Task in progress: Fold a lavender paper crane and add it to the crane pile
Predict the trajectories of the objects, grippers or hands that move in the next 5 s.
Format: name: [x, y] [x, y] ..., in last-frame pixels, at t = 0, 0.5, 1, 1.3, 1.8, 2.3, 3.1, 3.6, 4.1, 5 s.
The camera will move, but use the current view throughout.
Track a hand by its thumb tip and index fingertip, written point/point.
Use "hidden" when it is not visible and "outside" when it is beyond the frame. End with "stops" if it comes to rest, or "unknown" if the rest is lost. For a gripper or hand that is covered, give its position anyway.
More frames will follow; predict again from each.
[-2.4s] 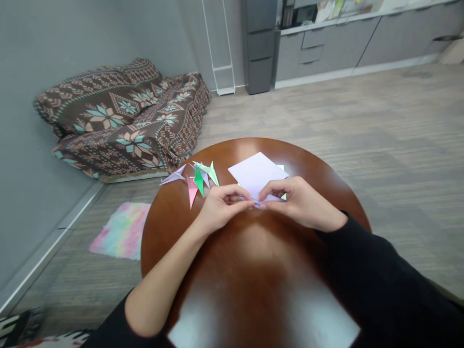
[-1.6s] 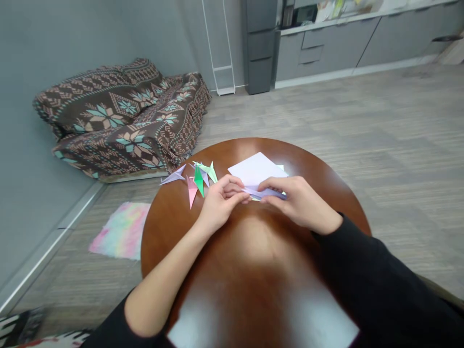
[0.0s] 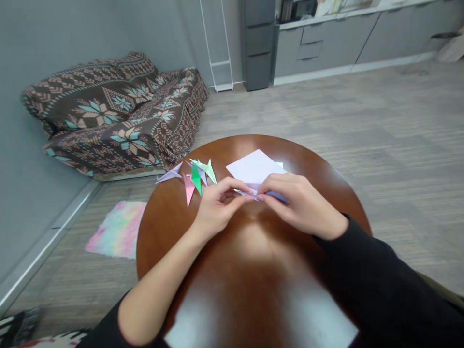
partly folded lavender paper crane: [257, 192] [257, 194] [256, 194] [258, 197] [256, 194] [254, 191] [253, 191] [251, 195] stops
left hand: [253, 200]/[249, 192] [251, 199]/[253, 197] [252, 198]/[249, 199] [251, 197]/[246, 198] [251, 197]/[246, 196] [252, 195]/[247, 190] [246, 188]/[245, 189] [247, 188]/[245, 190] [243, 184]/[242, 188] [250, 192]/[245, 197]
right hand: [262, 196]/[260, 202] [264, 197]/[264, 203] [262, 197]/[263, 204] [259, 203]/[261, 204] [260, 200]/[264, 205] [256, 197]/[257, 203] [257, 197]/[260, 202] [254, 196]/[258, 205] stops

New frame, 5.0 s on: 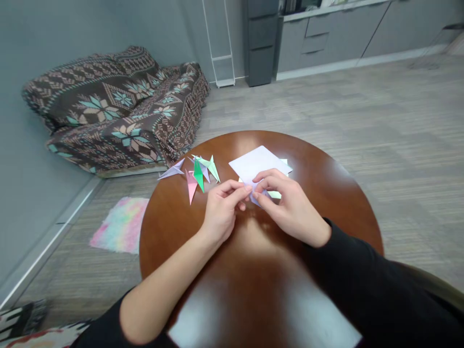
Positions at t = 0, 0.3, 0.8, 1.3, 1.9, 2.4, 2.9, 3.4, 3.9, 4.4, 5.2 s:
partly folded lavender paper crane: [253, 192] [251, 195] [261, 199] [257, 194] [263, 201] [263, 202] [260, 197] [257, 203] [258, 202] [258, 204] [250, 184]
left hand: [254, 188]/[250, 194] [240, 176]/[236, 183] [261, 193]/[254, 192] [262, 193]/[258, 195] [266, 201]/[261, 203] [265, 204]/[259, 205] [261, 199]/[254, 202] [265, 198]/[261, 200] [264, 200]/[262, 200] [263, 204]/[261, 203] [245, 177]/[229, 161]
right hand: [257, 194]/[257, 200] [256, 196]/[257, 202] [256, 191]/[270, 175] [261, 190]/[263, 189] [267, 193]/[269, 199] [270, 199]/[269, 203] [275, 184]/[274, 183] [263, 194]/[268, 197] [267, 193]/[265, 193] [265, 199]/[263, 193] [271, 191]/[263, 195]

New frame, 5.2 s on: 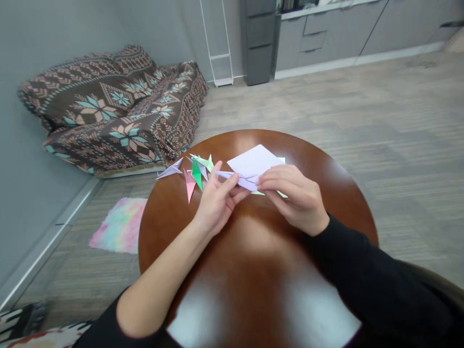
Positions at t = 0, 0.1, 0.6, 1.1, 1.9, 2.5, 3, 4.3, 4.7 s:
left hand: [242, 175]/[227, 160] [243, 177]/[218, 158] [250, 187]/[244, 177] [256, 188]/[251, 175] [255, 188]/[250, 189] [254, 188]/[249, 191] [249, 191]/[249, 185] [247, 188]/[249, 179] [249, 188]/[248, 185]
right hand: [268, 188]/[260, 193] [265, 189]/[257, 194] [256, 191]/[254, 187] [259, 184]/[261, 182] [256, 190]/[262, 191] [250, 189]/[264, 191] [251, 188]/[276, 180] [255, 184]/[267, 182] [257, 192]/[264, 190]

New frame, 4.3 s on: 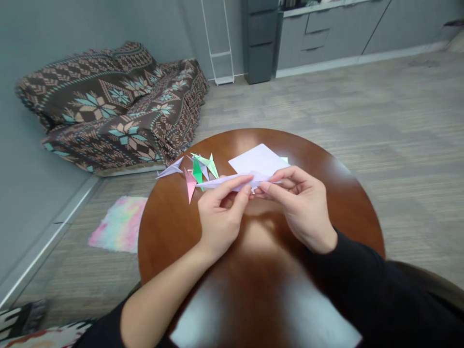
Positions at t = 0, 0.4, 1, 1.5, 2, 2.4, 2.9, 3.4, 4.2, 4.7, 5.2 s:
partly folded lavender paper crane: [246, 182] [247, 181] [246, 182] [241, 188] [240, 189] [231, 183] [242, 180] [246, 182] [256, 182] [254, 181] [246, 178]
left hand: [251, 189]/[253, 179] [253, 189]/[252, 186] [253, 194]/[258, 184] [253, 190]/[252, 179] [253, 190]/[250, 182] [246, 185]/[243, 178] [249, 189]/[251, 178] [253, 187]/[252, 180] [255, 183]/[253, 183] [252, 183]/[249, 179] [254, 190]/[253, 180]
right hand: [260, 185]/[272, 183] [261, 193]/[269, 191] [260, 186]/[263, 191] [258, 188]/[262, 192] [262, 185]/[265, 188] [278, 173]/[279, 178] [262, 185]/[267, 181] [262, 184]/[265, 189] [267, 182]/[268, 181] [273, 176]/[274, 176] [266, 182]/[268, 178]

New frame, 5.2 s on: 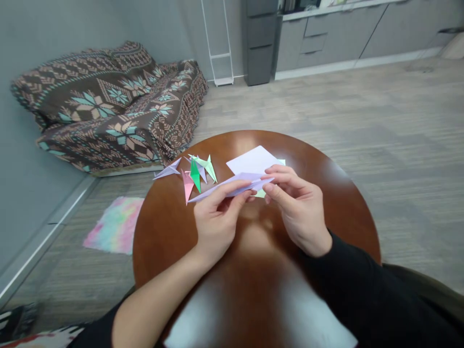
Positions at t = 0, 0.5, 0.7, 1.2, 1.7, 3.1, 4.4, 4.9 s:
partly folded lavender paper crane: [242, 182] [243, 184] [242, 185] [243, 187] [251, 186] [252, 217] [252, 206] [244, 221]
left hand: [250, 194]/[249, 183] [250, 193]/[249, 185] [250, 193]/[248, 184] [245, 193]/[246, 176] [243, 191]/[240, 172] [259, 201]/[259, 206] [256, 199]/[257, 203] [262, 198]/[262, 207]
right hand: [262, 186]/[265, 182] [261, 187]/[265, 193] [262, 188]/[264, 193] [260, 188]/[261, 191] [270, 187]/[268, 187] [257, 199]/[260, 199] [254, 198]/[261, 202] [263, 191]/[262, 193]

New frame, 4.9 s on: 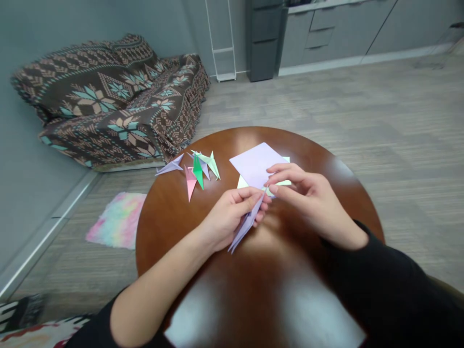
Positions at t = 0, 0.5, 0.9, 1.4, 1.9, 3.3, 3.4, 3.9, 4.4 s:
partly folded lavender paper crane: [250, 217] [252, 217] [249, 218] [253, 217] [253, 221] [267, 192] [266, 196] stops
left hand: [269, 194]/[268, 204] [270, 211]/[272, 210] [268, 208]/[266, 209] [269, 201]/[269, 209] [271, 198]/[272, 208] [274, 205]/[266, 184] [271, 201]/[266, 186] [271, 195]/[271, 193] [268, 197]/[266, 194]
right hand: [270, 188]/[269, 189] [271, 189]/[273, 198] [267, 195]/[269, 199] [269, 198]/[271, 199] [274, 194]/[273, 198] [276, 180]/[280, 185] [274, 182]/[277, 184] [271, 188]/[272, 187] [271, 187]/[271, 190]

